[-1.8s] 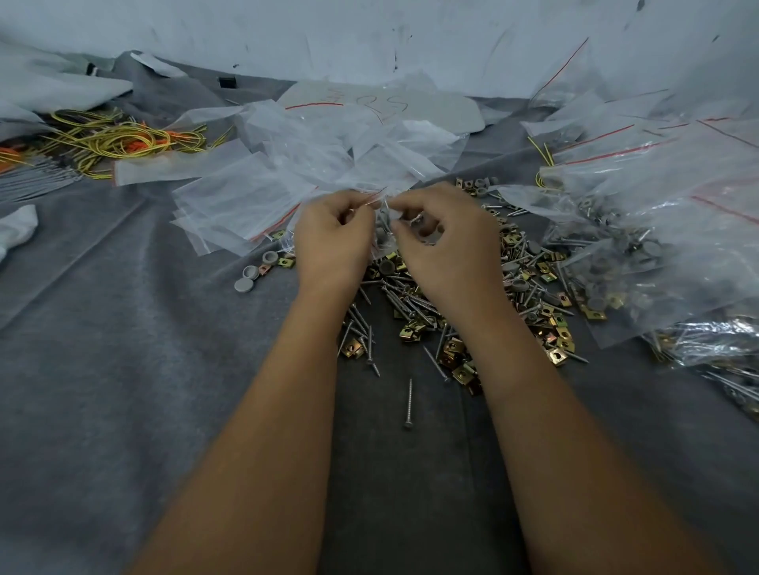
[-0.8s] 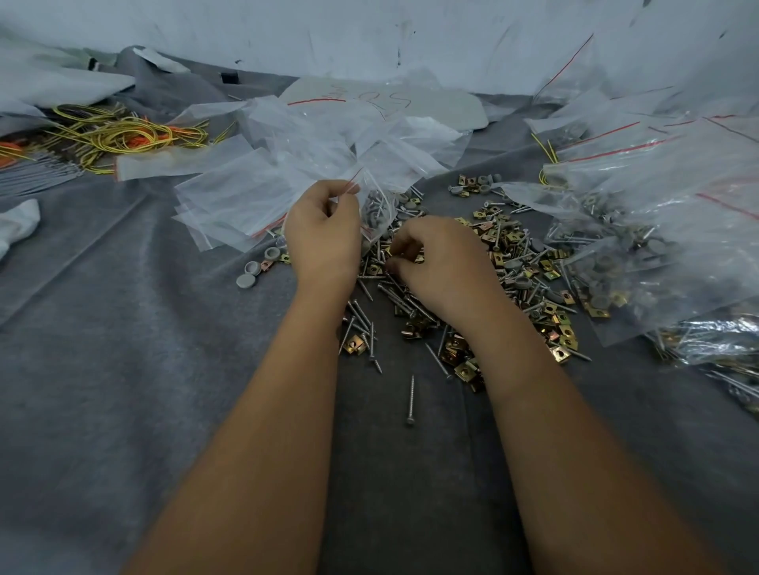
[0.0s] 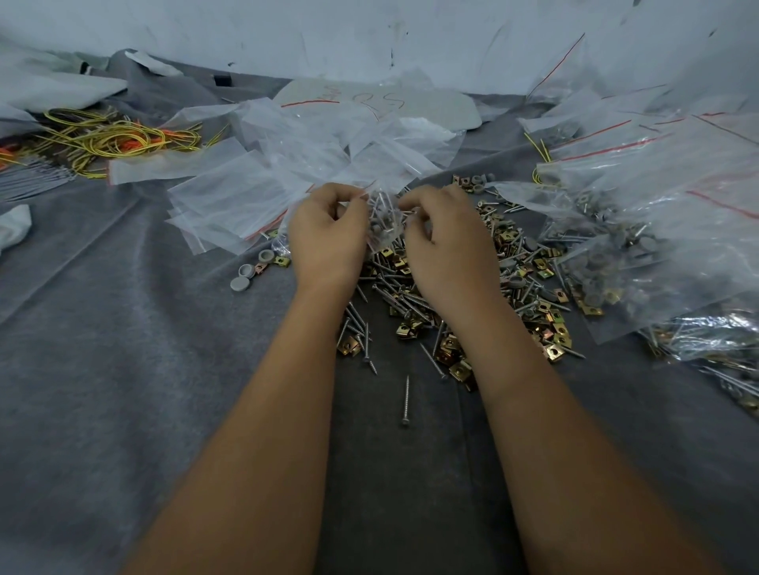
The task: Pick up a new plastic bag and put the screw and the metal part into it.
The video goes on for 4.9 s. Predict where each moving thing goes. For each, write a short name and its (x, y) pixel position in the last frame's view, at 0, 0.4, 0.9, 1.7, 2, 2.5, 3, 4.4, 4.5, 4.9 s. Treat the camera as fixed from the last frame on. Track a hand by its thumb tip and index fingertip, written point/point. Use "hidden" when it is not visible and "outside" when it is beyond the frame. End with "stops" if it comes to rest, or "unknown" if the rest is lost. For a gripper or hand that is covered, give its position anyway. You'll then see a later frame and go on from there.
clear zip bag with red stripe: (379, 218) (377, 216) (377, 216) (377, 217) (381, 217) (382, 227) (379, 219) (407, 214) (406, 204) (397, 219)
left hand: (354, 204)/(369, 199) (351, 202)/(366, 199) (350, 203)/(365, 199) (351, 201)/(366, 197) (357, 205)/(373, 201) (365, 208)/(380, 200) (353, 205)/(367, 199) (391, 194)/(410, 191) (378, 181)/(400, 171) (360, 172)/(369, 174)
right hand: (411, 210)/(396, 200) (450, 248)/(466, 238) (438, 239)/(432, 229) (440, 234)/(449, 201) (448, 233)/(442, 197) (397, 221)/(405, 214) (432, 248)/(413, 225) (422, 206)/(430, 199) (429, 205)/(441, 183) (442, 187)/(436, 184)

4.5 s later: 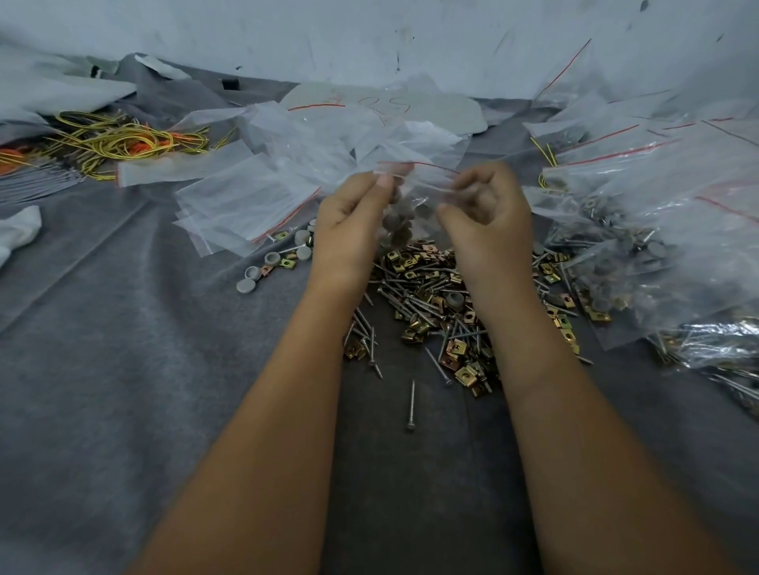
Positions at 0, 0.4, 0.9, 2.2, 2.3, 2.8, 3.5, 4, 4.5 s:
clear zip bag with red stripe: (413, 207) (404, 222) (401, 222) (406, 226) (407, 226) (414, 237) (422, 245) (427, 255) (407, 215)
left hand: (386, 184)/(408, 175) (367, 176)/(376, 177) (354, 174)/(359, 166) (381, 183)/(386, 187) (386, 183)/(393, 188) (409, 209)/(410, 205) (430, 221)/(438, 214) (431, 231)/(444, 227) (375, 176)/(397, 186)
right hand: (436, 209)/(449, 187) (449, 191)/(443, 188) (455, 178)/(443, 192) (430, 197)/(435, 190) (430, 199)/(437, 192) (434, 211)/(433, 208) (429, 210)/(429, 206) (430, 212)/(429, 210) (405, 215)/(425, 183)

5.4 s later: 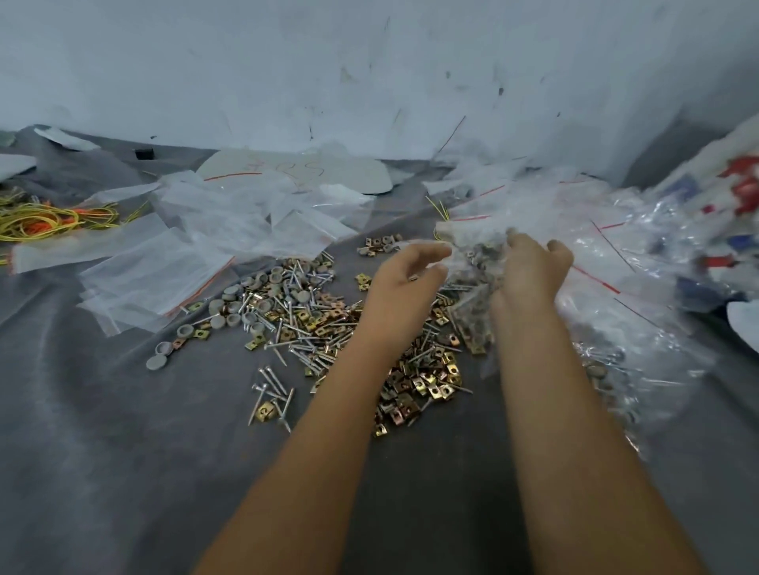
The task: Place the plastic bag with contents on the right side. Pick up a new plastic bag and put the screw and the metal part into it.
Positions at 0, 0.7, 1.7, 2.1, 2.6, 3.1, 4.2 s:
clear zip bag with red stripe: (160, 275) (153, 271) (269, 264) (227, 261) (258, 279) (263, 275) (277, 286)
left hand: (440, 266)/(452, 251) (206, 300)/(201, 274) (233, 266)/(228, 270) (214, 288)/(229, 267) (270, 287)/(277, 273) (261, 291)/(275, 274) (290, 289)/(306, 278)
right hand: (508, 241)/(540, 240) (293, 304)/(277, 308) (328, 275)/(318, 266) (289, 323)/(277, 304) (304, 331)/(303, 326) (304, 325)/(302, 320) (326, 289)/(309, 267)

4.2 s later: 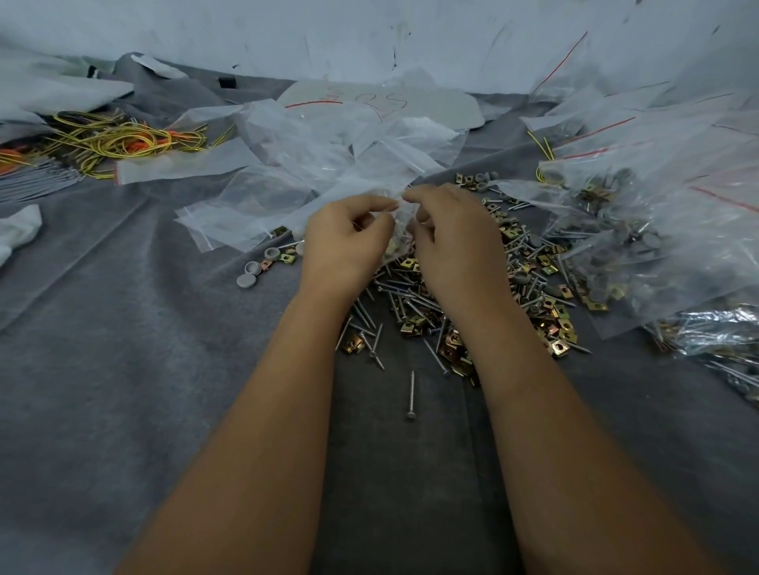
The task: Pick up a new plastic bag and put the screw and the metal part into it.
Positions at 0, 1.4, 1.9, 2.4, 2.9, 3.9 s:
clear zip bag with red stripe: (370, 207) (360, 214) (356, 211) (376, 209) (318, 192) (384, 208)
left hand: (383, 214)/(400, 203) (349, 205)/(351, 216) (339, 203)/(350, 209) (363, 207)/(382, 210) (320, 180)/(329, 181) (377, 204)/(393, 201)
right hand: (422, 218)/(405, 191) (380, 261)/(388, 258) (391, 240)/(397, 245) (401, 231)/(406, 230) (385, 246)/(382, 247) (402, 217)/(392, 195)

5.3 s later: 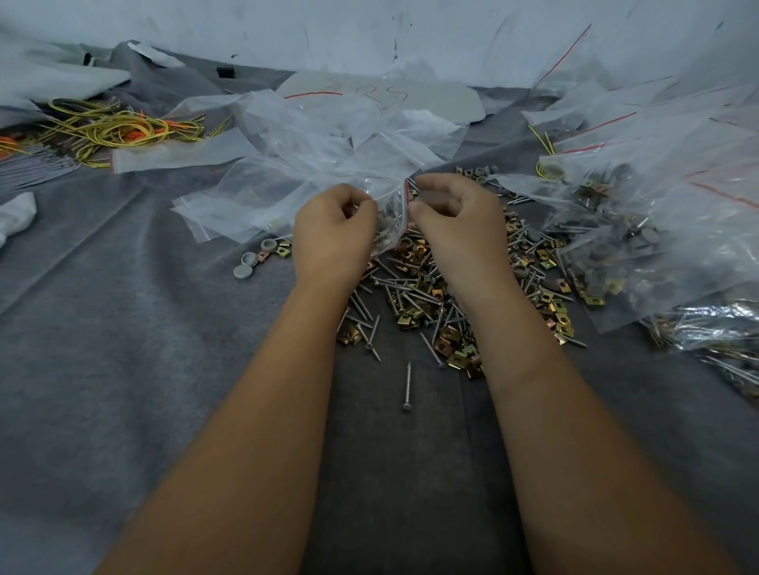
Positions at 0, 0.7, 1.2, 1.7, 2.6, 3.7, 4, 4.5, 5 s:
clear zip bag with red stripe: (377, 204) (367, 196) (375, 203) (359, 187) (369, 194) (354, 182) (357, 184) stops
left hand: (367, 204)/(380, 212) (353, 192)/(364, 193) (364, 197)/(378, 197) (342, 186)/(356, 181) (355, 189)/(367, 189) (337, 181)/(350, 179) (341, 182)/(355, 183) (342, 187)/(355, 186) (343, 190)/(358, 186)
right hand: (410, 203)/(411, 179) (381, 248)/(373, 245) (406, 205)/(399, 202) (434, 203)/(417, 175) (415, 228)/(416, 224) (413, 240)/(410, 223) (417, 237)/(411, 237) (416, 239)/(413, 223) (394, 233)/(401, 212)

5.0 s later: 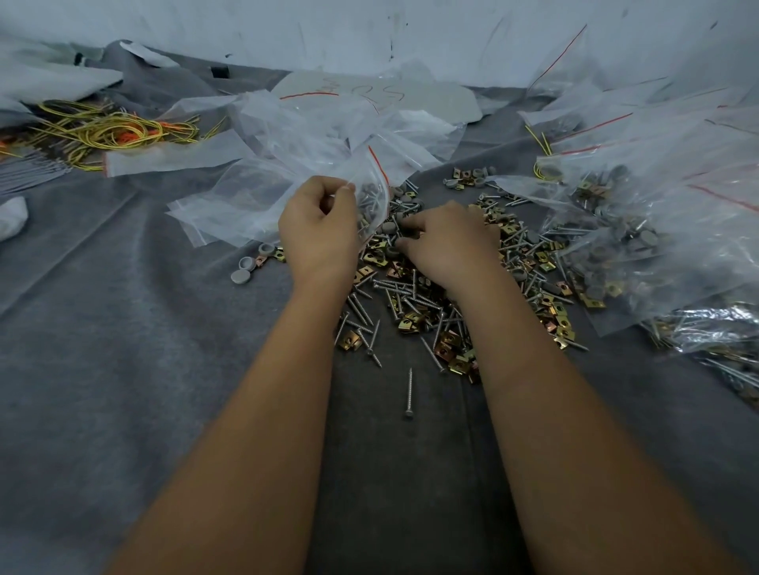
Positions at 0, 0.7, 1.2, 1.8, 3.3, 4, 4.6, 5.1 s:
clear zip bag with red stripe: (359, 190) (367, 201) (360, 196) (342, 189) (369, 205) stops
left hand: (342, 194)/(357, 190) (350, 197)/(365, 198) (341, 195)/(356, 193) (323, 189)/(339, 188) (352, 198)/(364, 198) stops
right hand: (393, 236)/(400, 214) (429, 185)/(422, 178) (417, 202)/(407, 191) (395, 260)/(386, 258) (406, 221)/(396, 213) (389, 265)/(383, 258) (398, 213)/(400, 206) (396, 266)/(393, 261)

